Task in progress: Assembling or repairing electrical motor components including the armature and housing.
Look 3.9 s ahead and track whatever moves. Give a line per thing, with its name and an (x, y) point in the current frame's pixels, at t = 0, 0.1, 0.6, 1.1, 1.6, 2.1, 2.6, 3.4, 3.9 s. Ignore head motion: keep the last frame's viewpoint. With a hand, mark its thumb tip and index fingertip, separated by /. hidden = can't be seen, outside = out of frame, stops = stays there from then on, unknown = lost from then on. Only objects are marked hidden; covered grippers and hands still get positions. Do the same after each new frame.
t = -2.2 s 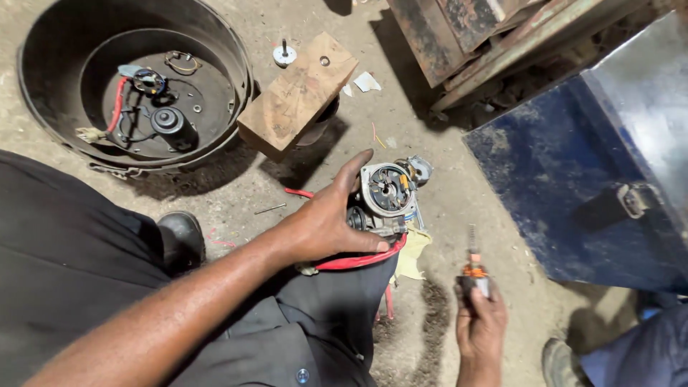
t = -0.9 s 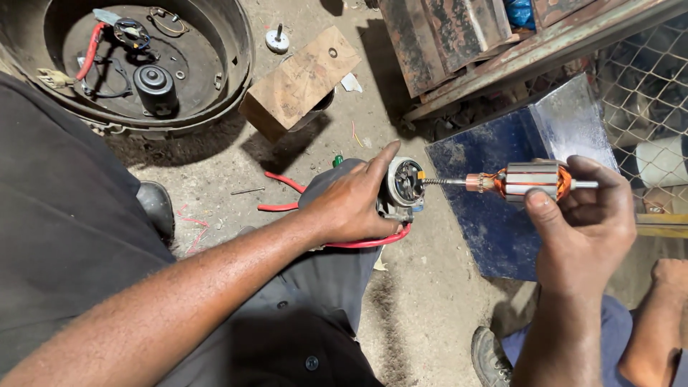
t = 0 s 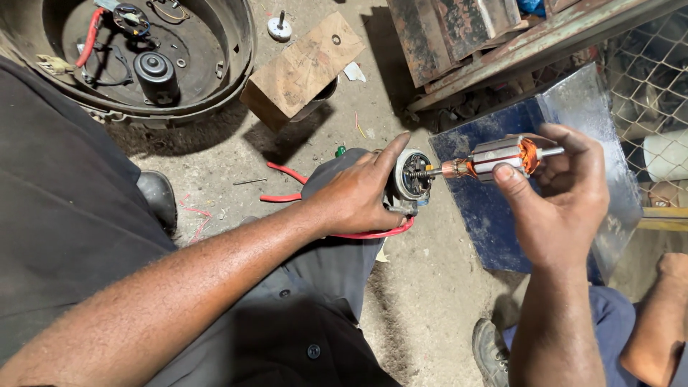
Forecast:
copper-wound motor armature: (499, 159) (498, 158) (489, 157) (471, 165) (471, 169) (465, 163) (457, 173) (460, 174) (465, 177)
right hand: (497, 167)/(546, 139) (497, 166)/(545, 138) (486, 168)/(535, 135) (474, 187)/(505, 142) (472, 188)/(506, 145) (461, 188)/(498, 144) (464, 193)/(499, 152) (464, 192)/(499, 148) (470, 199)/(507, 154)

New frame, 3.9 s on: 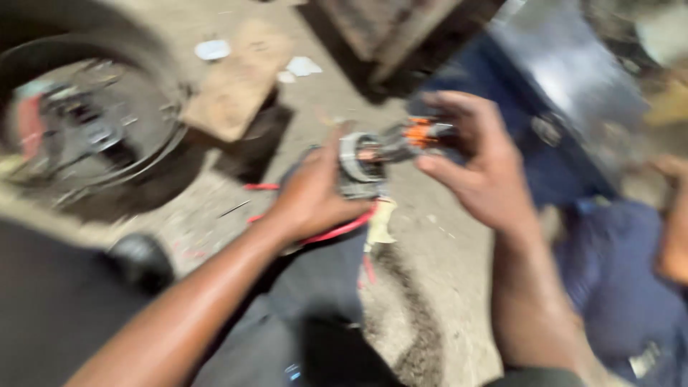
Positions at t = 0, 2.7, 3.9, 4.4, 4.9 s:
copper-wound motor armature: (406, 140) hidden hidden hidden (278, 156)
right hand: (418, 161)/(439, 102) (520, 196)/(515, 192) (529, 217)/(535, 215) (551, 174)/(556, 174) (570, 184)/(579, 190)

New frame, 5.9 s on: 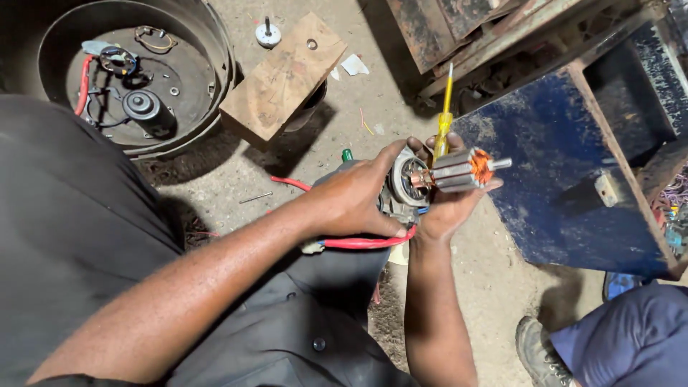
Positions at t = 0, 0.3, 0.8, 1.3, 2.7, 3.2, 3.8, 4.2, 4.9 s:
copper-wound motor armature: (458, 172) (458, 159) (471, 168) (452, 166) (457, 150) (452, 147) (447, 143) (449, 143) (446, 147)
yellow screwdriver: (445, 118) (451, 114) (451, 123) (442, 139) (382, 169) (375, 170) (374, 161) (369, 154) (368, 159)
left hand: (404, 238)/(406, 140) (376, 200)/(394, 142) (412, 132)/(453, 114) (427, 137)/(446, 121) (408, 173)/(385, 162) (407, 169)/(370, 170) (407, 158)/(366, 164) (400, 153)/(378, 151) (399, 160)/(380, 157)
right hand: (501, 183)/(450, 137) (507, 183)/(458, 137) (504, 189)/(464, 144) (498, 185)/(455, 146) (500, 172)/(452, 129) (496, 171)/(449, 127) (488, 166)/(443, 126) (489, 165)/(447, 125) (486, 163)/(443, 131)

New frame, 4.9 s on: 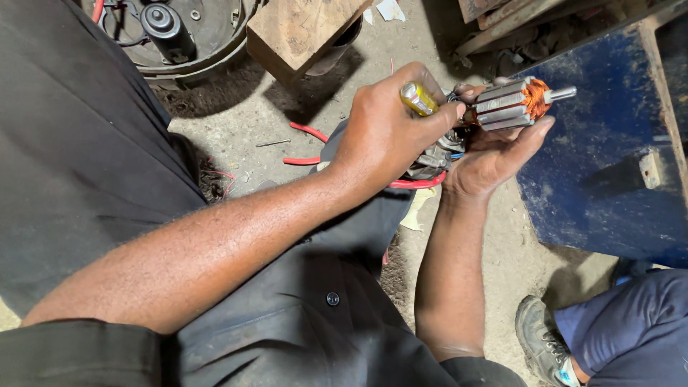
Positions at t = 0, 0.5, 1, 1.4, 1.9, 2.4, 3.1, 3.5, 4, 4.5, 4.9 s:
metal motor gear housing with red cable: (436, 154) (431, 156) (430, 155) (429, 153) (432, 152) (431, 154) (433, 158) (433, 158) (428, 160) (443, 113) (441, 109)
yellow screwdriver: (421, 102) (413, 109) (404, 109) (403, 102) (410, 100) (417, 103) (429, 108) (428, 107) (422, 103) (420, 161) (425, 172)
left hand: (459, 107)/(434, 102) (450, 117)/(423, 109) (447, 114)/(416, 107) (447, 109)/(418, 100) (453, 108)/(424, 97) (454, 106)/(427, 99) (459, 112)/(434, 102) (460, 113)/(433, 104) (460, 112)/(433, 103) (434, 159)/(441, 132) (421, 173)/(452, 147)
right hand: (554, 128)/(506, 86) (547, 129)/(495, 90) (546, 131)/(493, 89) (546, 132)/(495, 85) (544, 132)/(494, 81) (449, 142)/(474, 104) (438, 146)/(458, 134) (439, 144)/(452, 133) (438, 148)/(453, 141) (439, 155)/(455, 142) (446, 158)/(459, 145)

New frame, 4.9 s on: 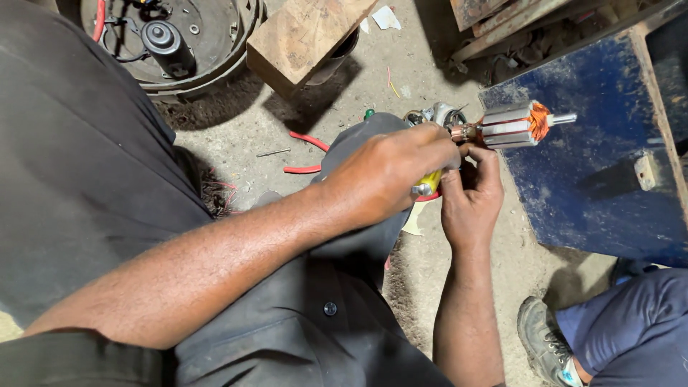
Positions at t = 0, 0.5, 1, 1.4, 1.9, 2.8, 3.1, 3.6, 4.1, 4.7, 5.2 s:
metal motor gear housing with red cable: (441, 118) (444, 118) (445, 117) (443, 117) (443, 118) (443, 115) (448, 115) (450, 113) (449, 120) (429, 165) (423, 160)
copper-wound motor armature: (510, 126) (508, 127) (506, 125) (509, 130) (506, 127) (503, 118) (506, 117) (506, 116) (512, 118) (524, 134) (513, 136)
yellow screwdriver: (429, 182) (436, 172) (434, 163) (434, 173) (436, 180) (432, 166) (438, 163) (438, 161) (413, 145) (446, 64) (467, 57)
left hand: (425, 183)/(454, 159) (436, 169)/(454, 146) (437, 161)/(449, 143) (435, 160)/(452, 142) (438, 164)/(440, 150) (430, 155)/(442, 133) (437, 156)/(446, 130) (441, 154)/(440, 136) (436, 150)/(428, 130) (452, 98)/(445, 75) (457, 94)/(462, 72)

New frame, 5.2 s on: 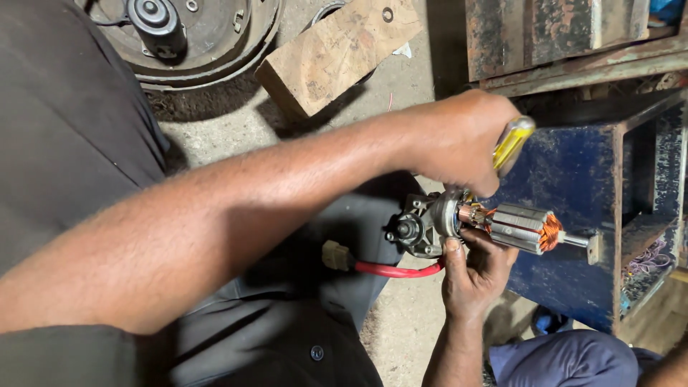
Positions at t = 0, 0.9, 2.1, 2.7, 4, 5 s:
copper-wound motor armature: (520, 229) (516, 225) (517, 230) (511, 227) (503, 218) (499, 213)
yellow screwdriver: (505, 154) (497, 149) (541, 175) (541, 182) (529, 176) (474, 160)
left hand: (485, 186)/(495, 166) (486, 201)/(492, 172) (546, 201)/(525, 182) (539, 201)/(519, 187) (529, 200)/(503, 190) (468, 185)/(453, 175)
right hand: (450, 240)/(464, 230) (449, 239)/(467, 232) (448, 241)/(461, 238) (442, 239)/(457, 233) (436, 231)/(450, 224) (437, 233)/(455, 223)

